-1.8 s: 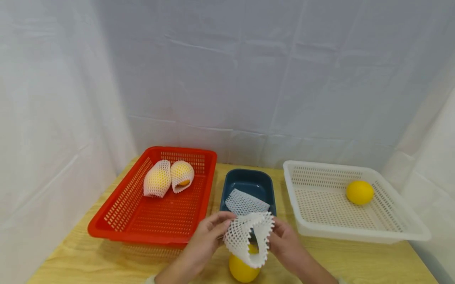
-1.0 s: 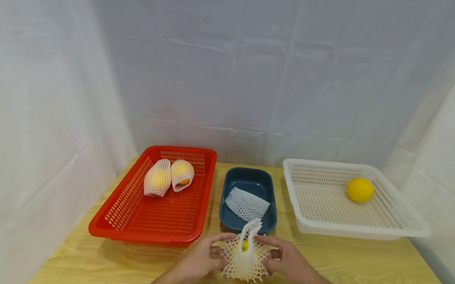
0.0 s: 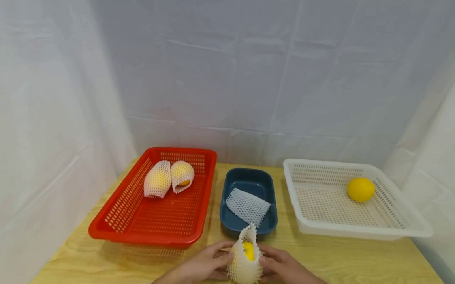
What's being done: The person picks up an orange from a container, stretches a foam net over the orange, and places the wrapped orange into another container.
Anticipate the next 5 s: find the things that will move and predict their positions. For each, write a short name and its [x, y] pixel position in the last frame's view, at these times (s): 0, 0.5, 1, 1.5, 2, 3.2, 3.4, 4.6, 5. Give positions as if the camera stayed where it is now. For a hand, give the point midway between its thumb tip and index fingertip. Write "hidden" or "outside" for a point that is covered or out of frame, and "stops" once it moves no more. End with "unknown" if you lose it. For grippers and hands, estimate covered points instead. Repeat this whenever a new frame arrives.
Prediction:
orange: [246, 261] [248, 247] [248, 231] [252, 229] [248, 228] [252, 226] [250, 226] [248, 238] [249, 239]
white foam net: [246, 259] [248, 243] [251, 226] [252, 228] [251, 230] [254, 231] [252, 230] [249, 240] [250, 241]
left hand: [229, 246] [231, 231] [229, 215] [231, 216] [228, 213] [231, 211] [235, 215] [232, 225] [234, 226]
right hand: [250, 246] [252, 232] [253, 221] [258, 218] [254, 220] [257, 219] [255, 218] [251, 224] [254, 225]

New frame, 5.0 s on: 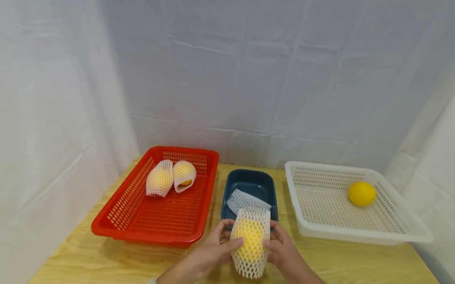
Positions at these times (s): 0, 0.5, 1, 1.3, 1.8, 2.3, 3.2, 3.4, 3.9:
orange: [250, 240] [252, 246] [254, 246] [254, 241] [250, 239] [245, 241] [195, 194] [182, 171] [186, 156]
white foam net: [250, 242] [253, 247] [255, 246] [255, 242] [250, 239] [246, 242] [196, 194] [182, 171] [190, 154]
left hand: [235, 227] [238, 234] [238, 232] [237, 228] [236, 224] [236, 227] [193, 183] [180, 163] [184, 154]
right hand: [254, 226] [257, 232] [258, 230] [262, 228] [254, 225] [247, 227] [222, 199] [202, 201] [188, 211]

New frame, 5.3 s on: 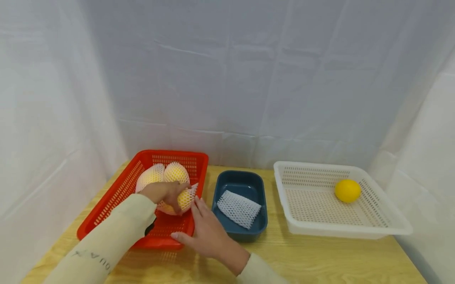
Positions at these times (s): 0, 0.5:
right hand: [178, 214] [187, 211]

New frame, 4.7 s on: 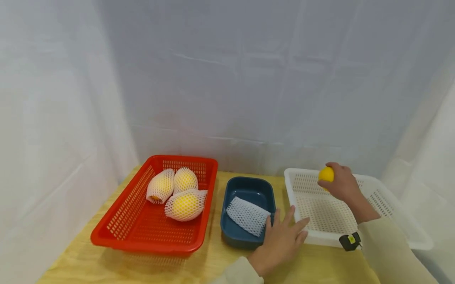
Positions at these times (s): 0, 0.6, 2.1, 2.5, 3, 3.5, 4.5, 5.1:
orange: [329, 178] [300, 194] [257, 232] [253, 238] [248, 266] stops
left hand: [299, 221] [269, 195] [250, 217] [247, 224] [242, 252] [240, 252] [242, 252] [244, 255]
right hand: [315, 172] [287, 189] [260, 211] [252, 224] [243, 252] [241, 251] [255, 248] [247, 211]

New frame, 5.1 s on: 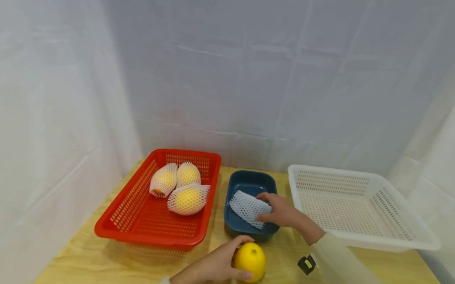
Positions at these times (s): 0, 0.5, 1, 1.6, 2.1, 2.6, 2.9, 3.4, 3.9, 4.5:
white foam net: [249, 209] [246, 207] [245, 206] [244, 203] [257, 191] [263, 203] [257, 217] [249, 218] [248, 231] [253, 245]
left hand: [245, 251] [247, 252] [247, 252] [246, 252] [239, 230] [237, 212] [236, 208] [238, 214] [236, 216] [236, 237]
right hand: [250, 207] [242, 215] [247, 211] [249, 204] [256, 198] [251, 208] [247, 219] [245, 210] [255, 216] [257, 240]

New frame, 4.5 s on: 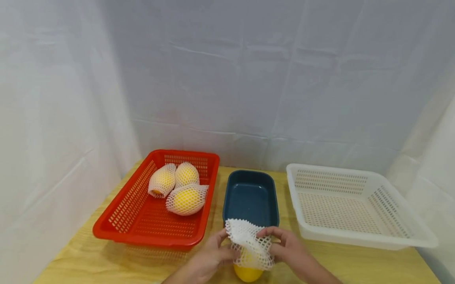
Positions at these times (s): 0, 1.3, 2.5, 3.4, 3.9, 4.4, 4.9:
orange: [248, 263] [251, 267] [251, 238] [250, 231] [252, 232] [253, 235] [249, 231]
white foam net: [250, 244] [251, 259] [251, 228] [250, 231] [252, 233] [254, 234] [248, 231]
left hand: [235, 237] [235, 249] [235, 217] stops
right hand: [256, 240] [254, 244] [256, 217] [257, 218] [259, 215] [256, 217] [258, 213]

